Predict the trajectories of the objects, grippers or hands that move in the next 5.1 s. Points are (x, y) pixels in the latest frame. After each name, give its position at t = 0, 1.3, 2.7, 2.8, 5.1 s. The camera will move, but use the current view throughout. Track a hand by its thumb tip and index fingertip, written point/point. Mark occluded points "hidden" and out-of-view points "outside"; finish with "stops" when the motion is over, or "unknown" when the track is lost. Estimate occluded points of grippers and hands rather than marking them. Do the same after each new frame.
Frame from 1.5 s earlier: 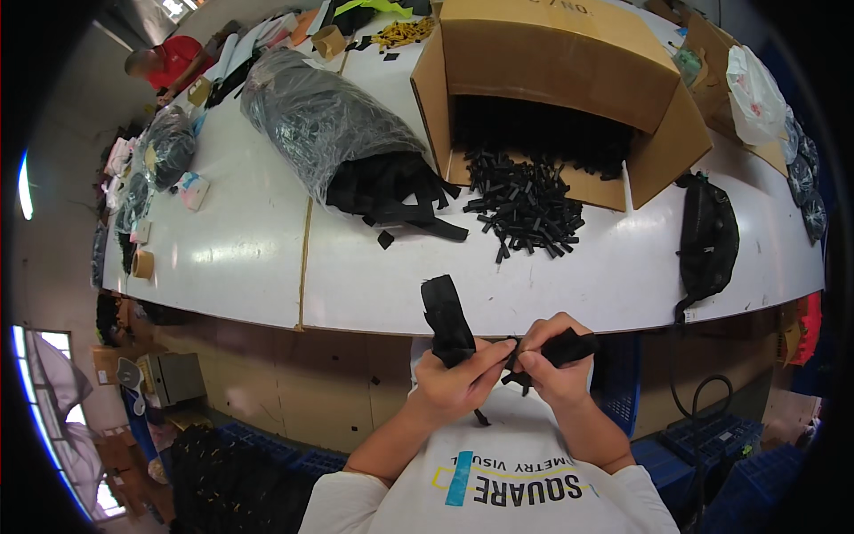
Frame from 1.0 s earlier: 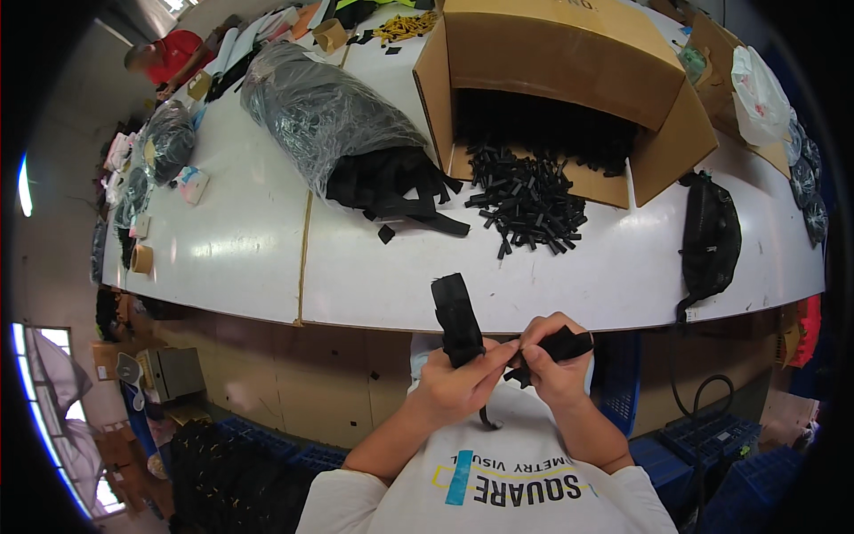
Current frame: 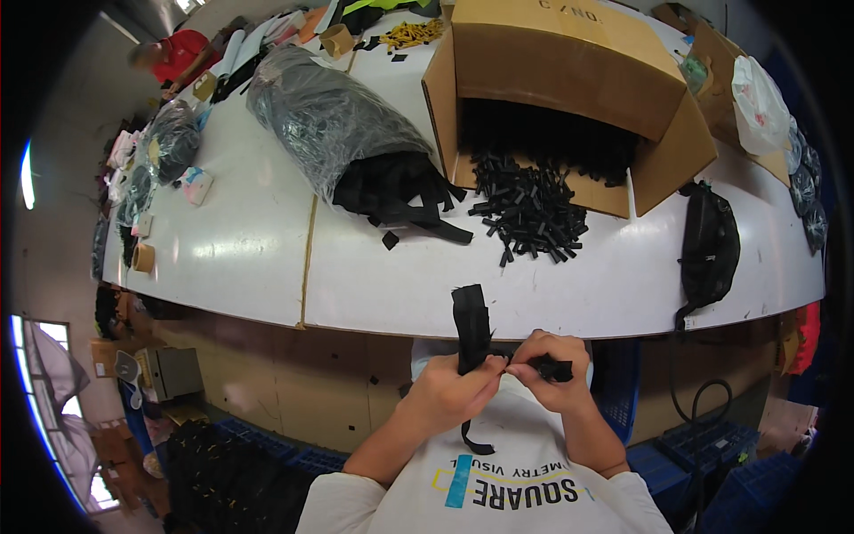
bundle of black zipper strips: (472, 335) (463, 334) (425, 333) (425, 333) (463, 355)
bunch of black zippers with sliders: (552, 368) (552, 351) (535, 347) (530, 347) (546, 408)
left hand: (490, 370)/(503, 362) (497, 366)/(504, 360) (476, 359)/(488, 352) (476, 359)/(488, 353) (489, 389)/(507, 381)
right hand: (510, 366)/(517, 363) (517, 358)/(521, 359) (501, 351)/(505, 343) (500, 353)/(502, 345) (507, 397)/(515, 382)

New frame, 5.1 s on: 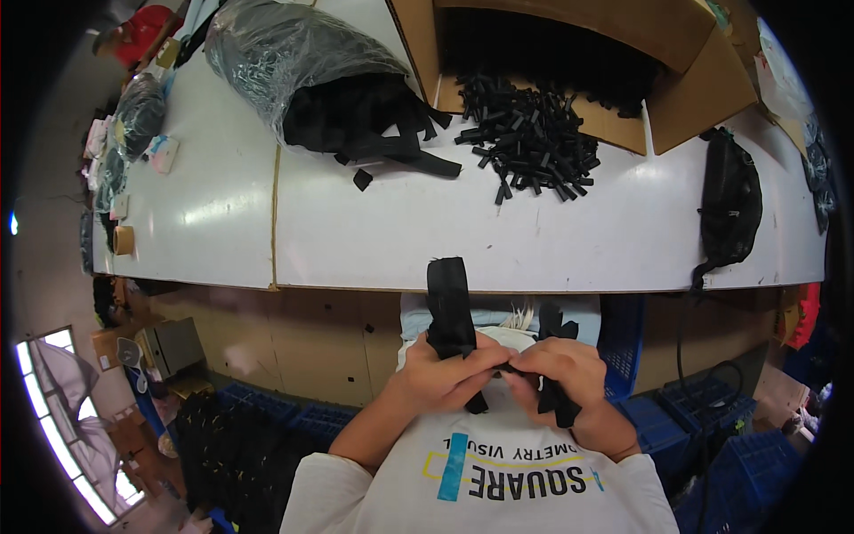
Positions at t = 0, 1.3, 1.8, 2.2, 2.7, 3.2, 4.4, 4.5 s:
bundle of black zipper strips: (452, 318) (455, 307) (475, 304) (471, 287) (485, 296) (497, 300) (491, 284) (505, 293)
bunch of black zippers with sliders: (555, 391) (556, 375) (560, 350) (568, 349) (574, 350) (579, 358) hidden hidden
left hand: (485, 359)/(507, 353) (490, 355)/(501, 346) (493, 365)/(500, 352) (510, 349)/(506, 336) (515, 362)/(510, 352) (517, 368)/(515, 360) (511, 346)/(508, 342) (514, 350)/(512, 343)
right hand: (507, 373)/(517, 358) (503, 369)/(511, 354) (513, 350)/(519, 345) (531, 332)/(540, 327) (527, 331)/(535, 317) (551, 347)/(570, 339) (546, 328)/(554, 303) (512, 322)/(518, 292)

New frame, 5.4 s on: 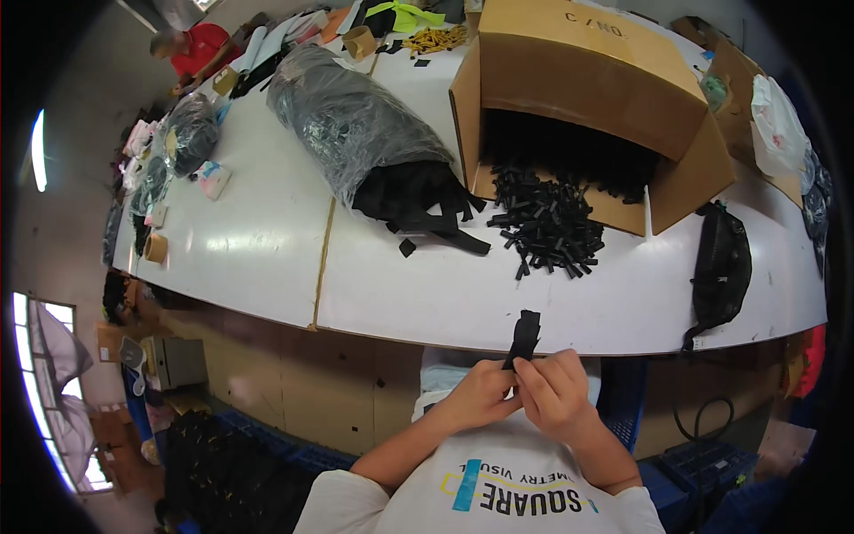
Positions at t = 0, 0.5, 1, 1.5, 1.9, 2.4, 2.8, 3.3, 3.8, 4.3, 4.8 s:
bundle of black zipper strips: (523, 342) (476, 337) (523, 356) (484, 343) (465, 338) (465, 325) (467, 333) (441, 342) (474, 331) (480, 320) (473, 313)
black zipper strip: hidden (543, 366) (534, 372) (525, 377) (518, 360) (505, 351) (501, 366) (479, 367) (506, 361) (512, 349) (506, 343)
left hand: (527, 395)/(526, 386) (491, 377)/(501, 374) (534, 423)/(522, 403) (520, 376)/(514, 376) (499, 362)/(503, 357) (495, 356)/(500, 349) (498, 370)/(499, 367) (477, 377)/(476, 374) (502, 368)/(496, 369) (505, 357)/(503, 357) (503, 350)/(497, 352)
right hand: (527, 379)/(524, 358) (598, 360)/(599, 351) (536, 405)/(539, 412) (535, 367)/(534, 379) (565, 272)/(567, 263) (554, 365)/(555, 347) (560, 277)/(565, 258) (537, 217)/(547, 208) (577, 214)/(577, 215) (607, 245)/(590, 237) (613, 291)/(603, 286)

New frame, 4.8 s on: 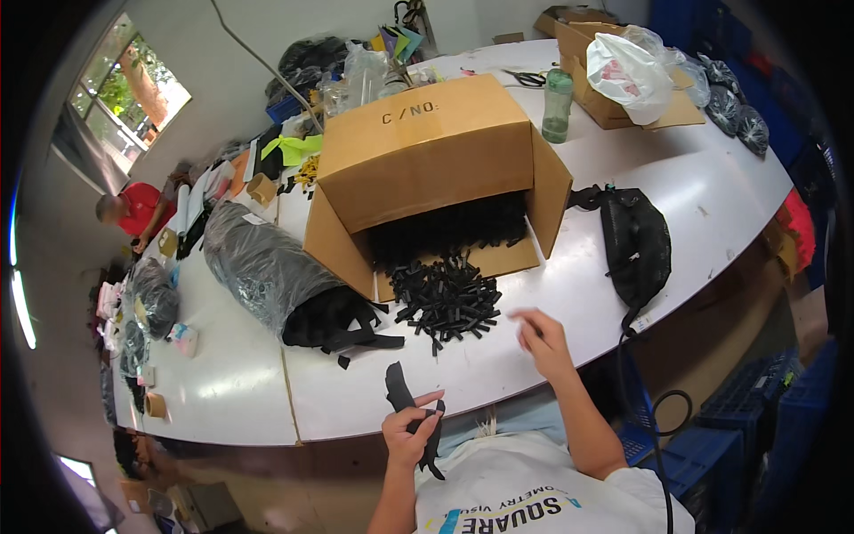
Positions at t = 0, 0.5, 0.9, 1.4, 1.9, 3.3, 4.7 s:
bundle of black zipper strips: (400, 396) (410, 388) (397, 397) (403, 395) (398, 400) (397, 402) (422, 399)
black zipper strip: (438, 410) (446, 404) (435, 408) (440, 406) (435, 409) (433, 416) (457, 412)
black waist bag: (635, 247) (635, 247) (639, 247) (629, 247) (607, 252) (589, 265) (589, 265)
left hand: (436, 416)/(433, 419) (442, 412)/(439, 414) (432, 416)/(430, 416) (437, 414)/(435, 414) (432, 418)/(430, 418) (430, 424)/(428, 424) (458, 423)/(457, 418)
right hand: (522, 329)/(512, 329) (705, 299)/(705, 288) (664, 215)/(662, 215) (651, 215)/(648, 212) (624, 215)/(620, 208) (655, 390)/(650, 392) (490, 420)/(478, 416)

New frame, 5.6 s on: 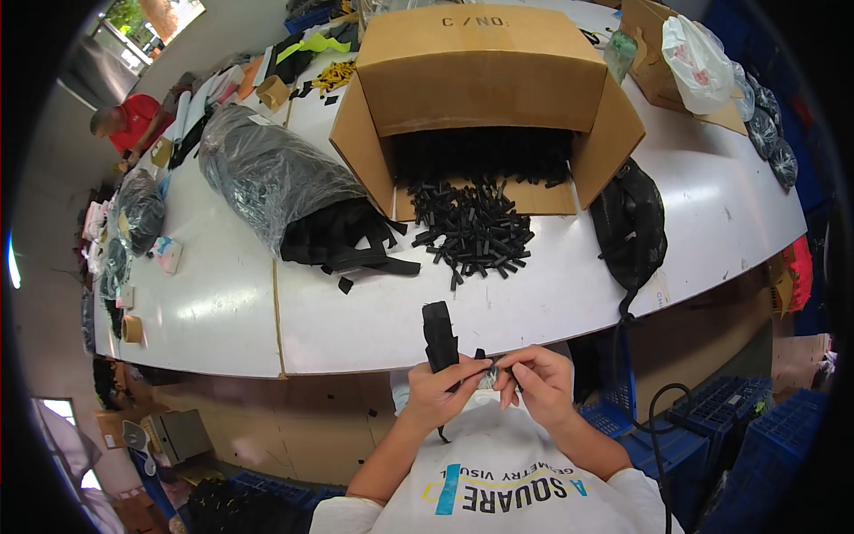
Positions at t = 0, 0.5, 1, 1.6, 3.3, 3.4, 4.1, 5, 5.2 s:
bundle of black zipper strips: (440, 342) (443, 347) (440, 349) (446, 350) (437, 347) (438, 347) (411, 367) (425, 380) (423, 384)
black zipper strip: (479, 356) (483, 359) (482, 359) (486, 359) (488, 360) (488, 361) (477, 411) (479, 418) (479, 420)
small black zipper slider: (506, 371) (509, 375) (506, 370) (515, 378) hidden hidden (487, 399) hidden hidden
left hand: (479, 372)/(485, 361) (482, 375)/(488, 369) (482, 376)/(489, 368) (485, 376)/(493, 368) (482, 375)/(489, 365) (482, 375)/(488, 365) (472, 397)/(477, 394) (467, 403)/(483, 403) (468, 403)/(485, 403)
right hand: (518, 367)/(505, 365) (521, 365)/(507, 364) (510, 372)/(508, 363) (505, 377)/(509, 363) (502, 379)/(496, 370) (501, 379)/(496, 370) (488, 397)/(482, 381) (501, 412)/(499, 404) (496, 416)/(498, 409)

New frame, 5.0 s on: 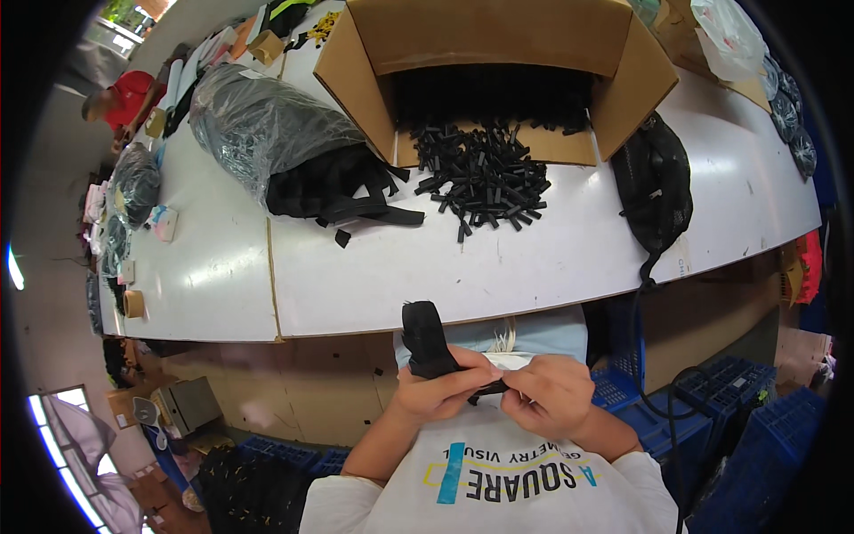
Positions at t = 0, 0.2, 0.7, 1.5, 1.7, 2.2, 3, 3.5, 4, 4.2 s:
bundle of black zipper strips: (427, 344) (424, 349) (444, 340) (467, 330) (466, 329) (466, 323) (482, 325) stops
black zipper strip: (487, 390) (486, 392) (502, 387) (498, 385) (497, 384) (493, 379) (485, 372) (487, 371) (508, 376) (506, 378)
small black zipper slider: hidden hidden (509, 387) (508, 383) (506, 381) (505, 374) (508, 365) (511, 366) hidden hidden
left hand: (473, 372)/(492, 373) (475, 372)/(494, 374) (486, 375)/(504, 373) (491, 381)/(507, 369) (491, 380)/(503, 368) (493, 374)/(502, 362) (500, 381)/(501, 372) (500, 379)/(503, 367) (510, 384)/(509, 372) (509, 385)/(507, 373)
right hand: (512, 383)/(510, 375) (506, 388)/(509, 381) (499, 391)/(513, 381) (506, 388)/(516, 378) (505, 387)/(515, 374) (505, 382)/(513, 370) (507, 372)/(512, 364) (511, 375)/(517, 367) (532, 375)/(537, 366) (538, 367)/(528, 357)

